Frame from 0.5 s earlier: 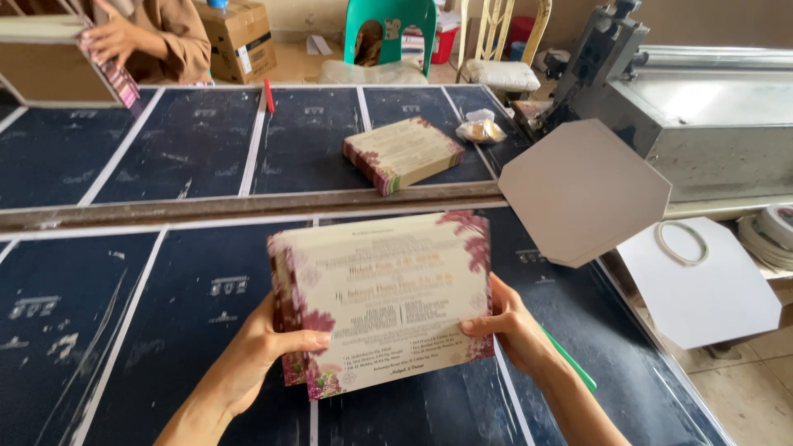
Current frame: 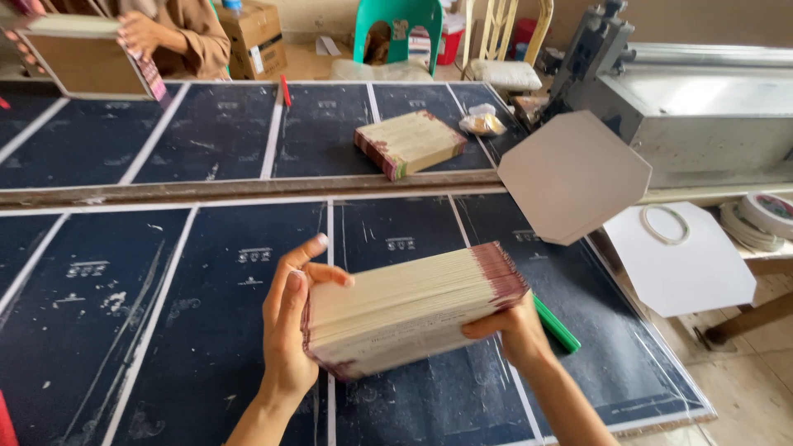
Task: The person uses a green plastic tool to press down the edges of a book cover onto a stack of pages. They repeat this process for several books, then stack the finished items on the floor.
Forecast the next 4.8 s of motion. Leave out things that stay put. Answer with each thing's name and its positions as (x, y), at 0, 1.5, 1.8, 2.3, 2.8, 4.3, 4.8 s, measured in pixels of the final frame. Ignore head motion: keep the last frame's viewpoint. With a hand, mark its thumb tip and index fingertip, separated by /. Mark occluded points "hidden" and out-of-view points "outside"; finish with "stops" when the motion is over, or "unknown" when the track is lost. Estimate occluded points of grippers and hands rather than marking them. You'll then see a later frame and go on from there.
stack of floral printed cards: (409, 312) (678, 388) outside outside outside hidden hidden
stack of floral printed cards: (410, 141) (410, 141) (410, 141) (410, 141) (410, 141) (414, 146) (386, 181)
left hand: (298, 279)/(326, 245) (684, 443)/(616, 369) (537, 420)/(530, 364) unknown
right hand: (469, 331)/(463, 289) outside outside outside outside (418, 163)/(430, 157) (422, 183)/(429, 190)

